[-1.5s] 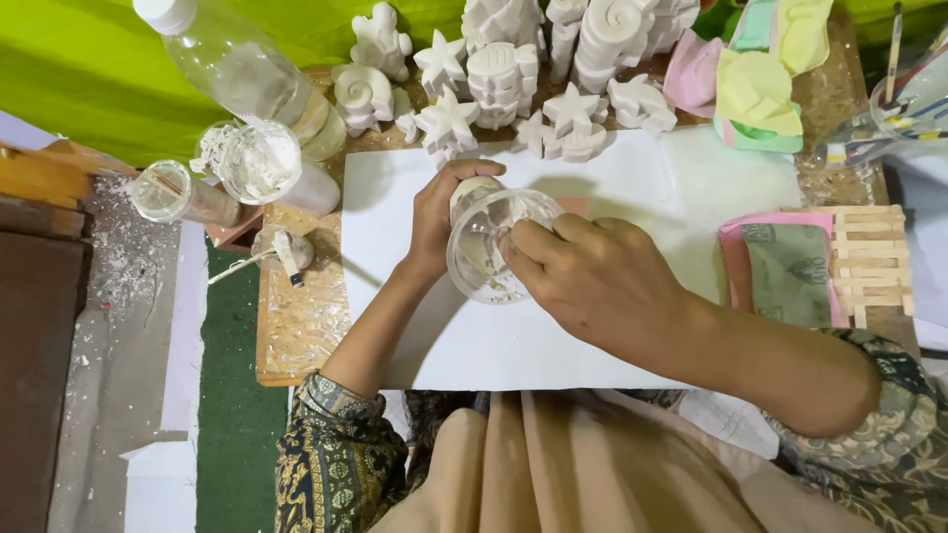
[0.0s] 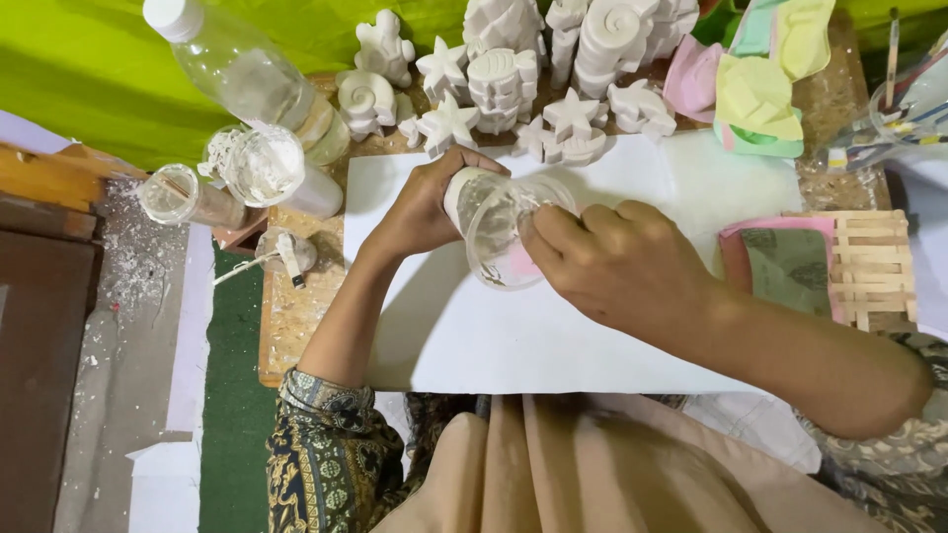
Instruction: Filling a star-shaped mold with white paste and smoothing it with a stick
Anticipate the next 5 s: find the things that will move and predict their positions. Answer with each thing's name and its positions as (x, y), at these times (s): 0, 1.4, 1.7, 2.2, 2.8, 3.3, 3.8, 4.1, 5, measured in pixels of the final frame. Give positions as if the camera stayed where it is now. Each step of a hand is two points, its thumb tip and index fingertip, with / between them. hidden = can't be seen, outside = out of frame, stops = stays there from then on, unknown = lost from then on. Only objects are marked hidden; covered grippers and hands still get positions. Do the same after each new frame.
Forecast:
clear plastic mixing cup with white paste: (504, 222) (493, 211) (496, 211) (506, 205) (520, 190) (543, 197) (529, 185) (542, 213) (520, 200)
small paste-coated spoon-like stick: (517, 219) (503, 200) (517, 210) (534, 224) (565, 231) (576, 235) (596, 233) (587, 229) (568, 227)
left hand: (501, 221)/(496, 176) (472, 226)/(483, 168) (462, 230)/(486, 170) (455, 216)/(481, 152) (466, 203)/(473, 147) (487, 160)/(497, 141) (457, 146)/(465, 136) (481, 172)/(486, 162) (495, 201)/(476, 154)
right hand: (574, 217)/(573, 254) (549, 190)/(559, 228) (555, 206)/(557, 241) (546, 221)/(553, 243) (574, 232)/(547, 221) (569, 226)/(557, 239) (598, 227)/(572, 216) (590, 231)/(577, 234) (617, 225)/(586, 217)

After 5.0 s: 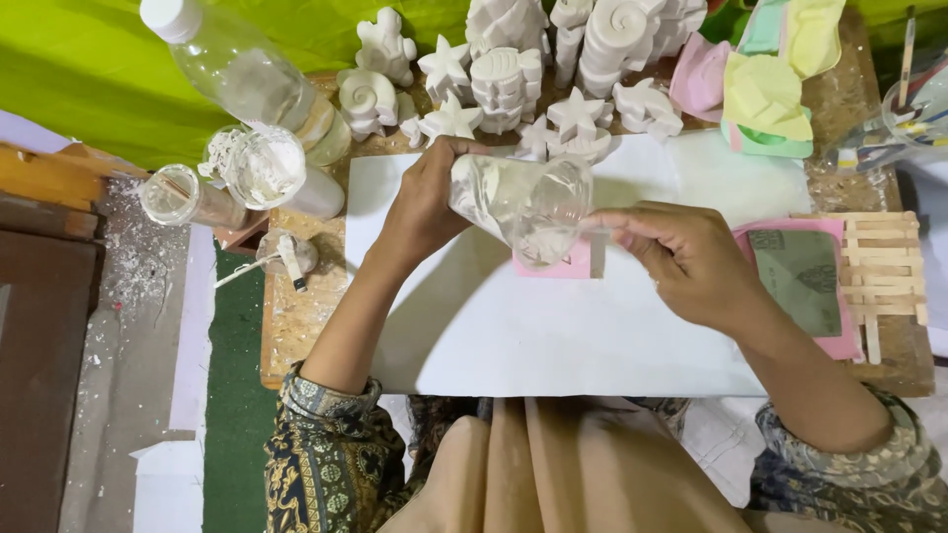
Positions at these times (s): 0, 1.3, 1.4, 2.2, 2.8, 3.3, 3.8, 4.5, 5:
clear plastic mixing cup with white paste: (521, 201) (450, 190) (450, 184) (436, 185) stops
small paste-coated spoon-like stick: (570, 230) (570, 249) (567, 247) (573, 248) (576, 247) (572, 248) (565, 251) (567, 225) (565, 231)
pink square mold with star-shaped cavity: (552, 249) (552, 249) (552, 249) (552, 249) (533, 241) (527, 241) (524, 240) (516, 245) (511, 247)
left hand: (496, 202)/(477, 155) (470, 253)/(438, 199) (469, 244)/(435, 202) (504, 268)/(498, 274) (505, 252)/(495, 253) (505, 249)/(494, 249) (505, 247)/(492, 253) (501, 243)/(496, 246) (495, 238)/(510, 219)
right hand: (620, 228)/(588, 220) (622, 266)/(600, 257) (615, 264)/(597, 254) (636, 269)/(609, 257) (638, 265)/(613, 255) (624, 260)/(605, 254) (604, 253)/(596, 251) (619, 222)/(603, 222) (602, 222)/(592, 220)

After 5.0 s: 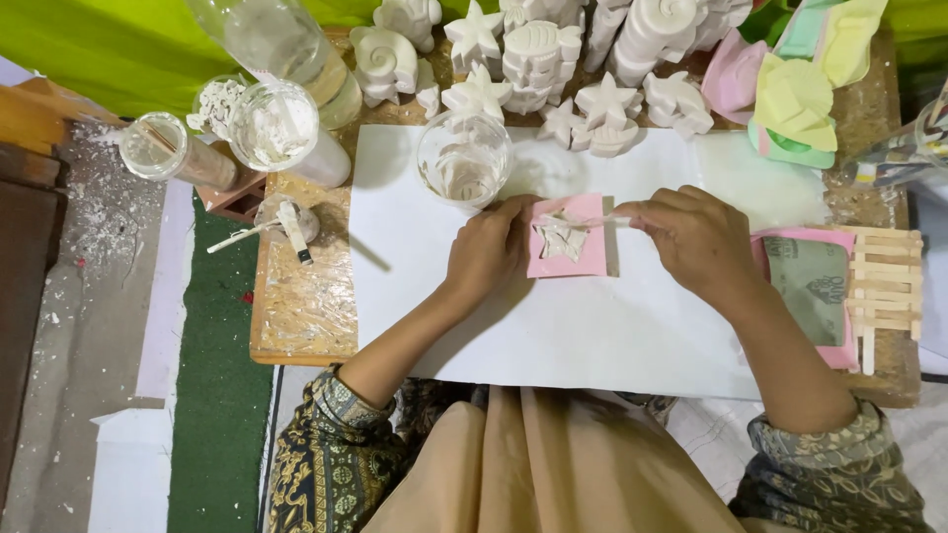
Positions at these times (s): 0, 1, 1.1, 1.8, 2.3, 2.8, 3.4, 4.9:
small paste-coated spoon-like stick: (592, 222) (590, 251) (586, 257) (594, 243) (585, 226) (605, 224) (598, 212) (596, 245)
right hand: (634, 215)/(621, 213) (641, 252)/(631, 254) (637, 257)/(626, 262) (651, 239)/(630, 242) (638, 227)/(621, 223) (667, 226)/(635, 225) (668, 180)/(620, 197) (642, 245)/(629, 239)

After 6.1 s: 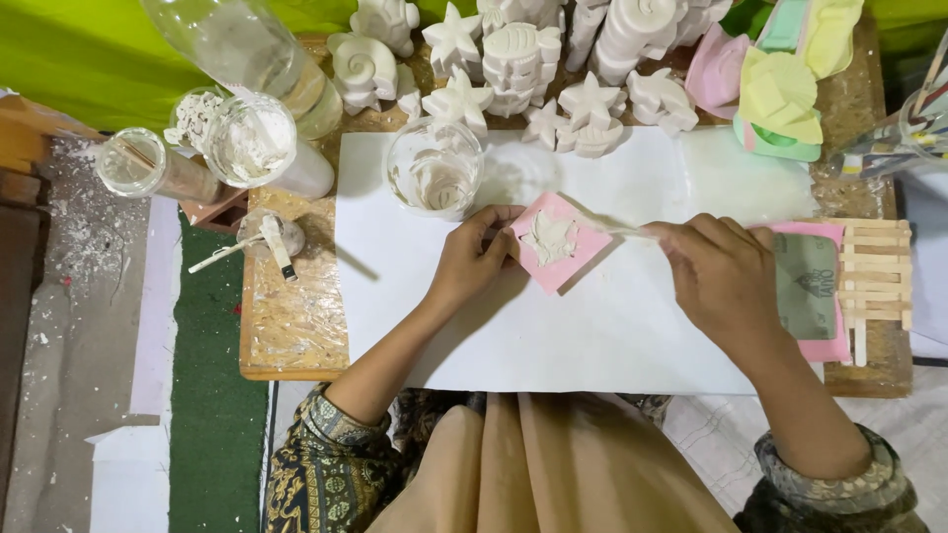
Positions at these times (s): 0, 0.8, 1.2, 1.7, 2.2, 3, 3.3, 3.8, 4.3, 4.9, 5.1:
small paste-coated spoon-like stick: (616, 230) (596, 241) (570, 249) (572, 244) (559, 258) (566, 229) (555, 224) (552, 226) (568, 245) (575, 235) (581, 220)
left hand: (505, 231)/(528, 216) (511, 232)/(524, 217) (512, 239)/(522, 221) (507, 237)/(521, 220) (507, 233)/(521, 217) (505, 225)/(522, 212) (505, 222)/(525, 208) (510, 221)/(526, 208) (504, 229)/(514, 209) stops
right hand: (672, 240)/(648, 232) (643, 248)/(631, 248) (620, 269)/(603, 261) (623, 253)/(601, 247) (616, 258)/(593, 258) (637, 218)/(604, 228) (623, 205)/(594, 218) (609, 210)/(594, 224) (611, 245)/(596, 239) (620, 230)/(595, 227) (641, 223)/(617, 213)

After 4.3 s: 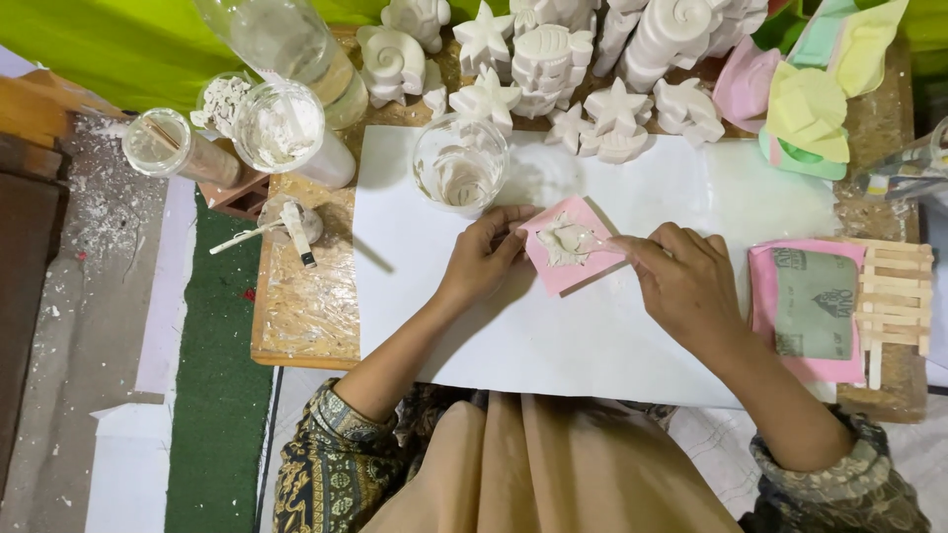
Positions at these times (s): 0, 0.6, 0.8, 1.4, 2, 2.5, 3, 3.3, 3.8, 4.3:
small paste-coated spoon-like stick: (588, 249) (596, 240) (604, 225) (598, 223) (583, 252) (580, 251) (591, 258) (607, 227) (587, 257) (589, 238)
left hand: (524, 230)/(535, 210) (522, 229)/(534, 207) (519, 226)/(530, 209) (522, 225)/(533, 208) (525, 234)/(529, 203) (528, 234)/(531, 198) (536, 271)/(516, 217) (527, 265)/(513, 215) (528, 262)/(521, 216) (524, 251)/(526, 220)
right hand: (632, 252)/(617, 245) (643, 238)/(617, 233) (665, 232)/(640, 220) (651, 234)/(623, 227) (635, 247)/(615, 249) (661, 235)/(600, 242) (660, 231)/(616, 245) (665, 224)/(644, 224) (655, 247)/(630, 258) (652, 243)/(631, 248)

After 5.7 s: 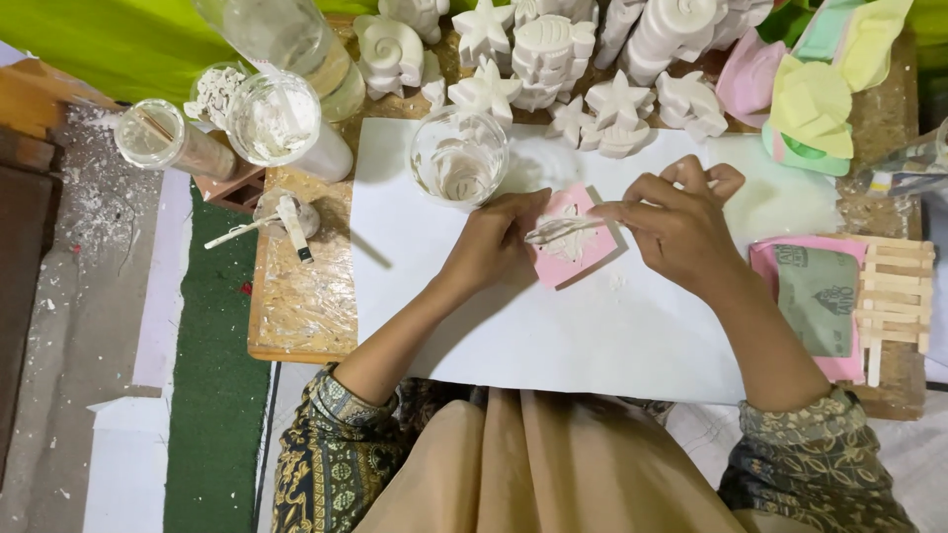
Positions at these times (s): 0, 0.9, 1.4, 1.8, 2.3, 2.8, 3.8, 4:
small paste-coated spoon-like stick: (567, 227) (581, 259) (585, 248) (575, 250) (579, 242) (579, 231) (581, 251) (564, 261)
left hand: (517, 237)/(523, 233) (526, 252)/(503, 213) (522, 245)/(514, 221) (520, 238)/(519, 208) (516, 232)/(520, 190) (516, 250)/(510, 194) (520, 256)/(505, 183) (517, 256)/(501, 181)
right hand: (651, 202)/(593, 213) (645, 278)/(618, 268) (655, 243)/(628, 243) (646, 241)/(614, 245) (671, 225)/(608, 235) (644, 231)/(615, 221) (635, 261)/(614, 252) (617, 271)/(594, 262)

